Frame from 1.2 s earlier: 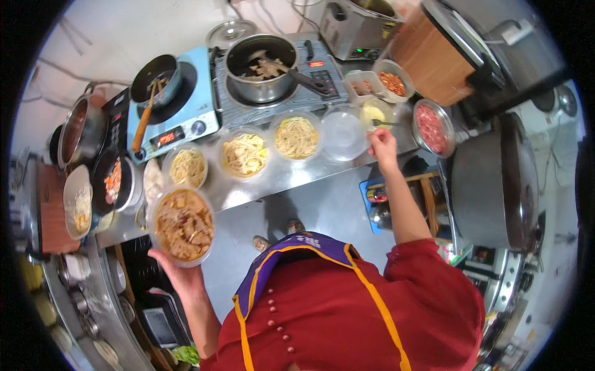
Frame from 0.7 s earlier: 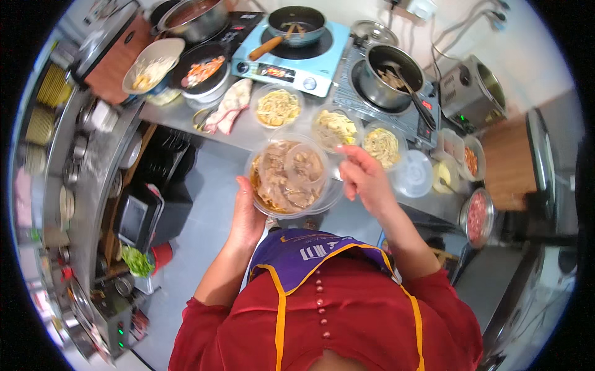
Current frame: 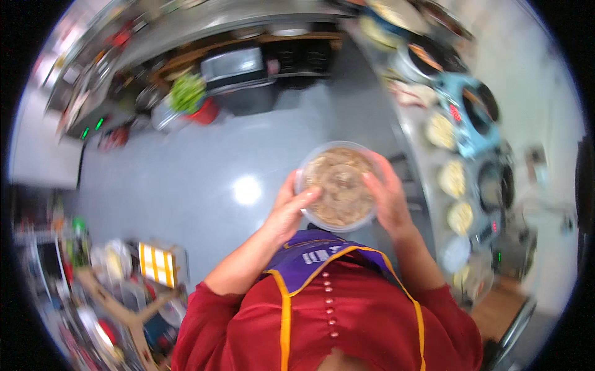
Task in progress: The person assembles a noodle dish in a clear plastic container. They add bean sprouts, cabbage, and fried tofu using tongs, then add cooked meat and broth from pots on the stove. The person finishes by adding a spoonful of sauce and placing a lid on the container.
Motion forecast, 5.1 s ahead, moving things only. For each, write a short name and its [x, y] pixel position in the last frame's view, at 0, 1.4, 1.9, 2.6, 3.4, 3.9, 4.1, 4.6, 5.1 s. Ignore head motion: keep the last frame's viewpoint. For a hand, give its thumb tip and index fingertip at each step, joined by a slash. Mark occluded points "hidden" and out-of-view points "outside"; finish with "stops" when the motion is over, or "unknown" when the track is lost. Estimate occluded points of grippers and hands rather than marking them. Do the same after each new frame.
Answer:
clear round container of noodles and meat: [338, 187] [118, 276] [134, 273] [151, 260] [155, 236] [162, 254] [164, 263] [164, 262] [159, 258]
clear round plastic lid: [340, 185] [126, 270] [143, 268] [157, 255] [160, 230] [166, 251] [166, 261] [165, 261] [162, 255]
white foam box lid with yellow tape: [157, 264] [157, 264] [157, 264] [157, 264] [166, 263] [145, 273] stops
left hand: [317, 187]/[315, 169] [122, 290]/[125, 281] [134, 283]/[137, 272] [152, 268]/[152, 261] [178, 278]/[180, 273] [144, 291]/[144, 286] [145, 292]/[145, 286] [148, 294]/[147, 288] [143, 294]/[142, 288]
right hand: [367, 176]/[365, 153] [103, 257]/[112, 259] [120, 264]/[131, 267] [139, 254]/[148, 254] [145, 228]/[150, 229] [157, 248]/[163, 249] [161, 258]/[164, 257] [161, 259]/[162, 256] [155, 251]/[156, 250]

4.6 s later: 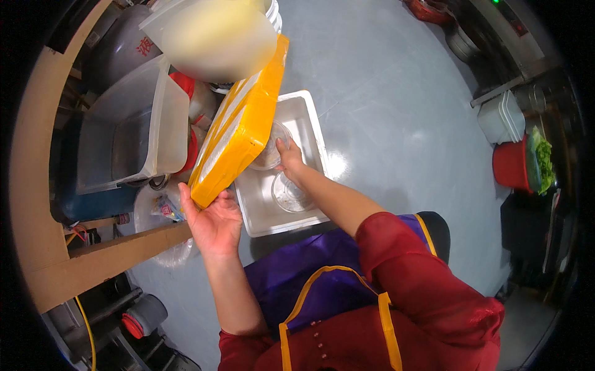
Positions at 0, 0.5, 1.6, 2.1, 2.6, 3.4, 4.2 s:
clear round container of noodles and meat: [271, 147] [305, 157] [388, 161] [370, 155] [344, 158] [265, 153] hidden
clear round plastic lid: [271, 146] [306, 156] [390, 160] [371, 155] [345, 157] [265, 152] hidden
white foam box lid with yellow tape: [239, 125] [237, 123] [235, 151] [236, 144] [246, 140] [226, 137] [241, 143]
left hand: [180, 185]/[201, 174] [172, 169]/[192, 152] [248, 163]/[251, 159] [255, 176]/[258, 172] [251, 212]/[249, 195] [182, 183]/[201, 163] [216, 195]/[229, 170]
right hand: [277, 140]/[280, 135] [327, 146]/[320, 141] [418, 155]/[406, 147] [400, 150]/[389, 144] [364, 150]/[358, 144] [275, 143]/[274, 137] [289, 138]/[296, 130]

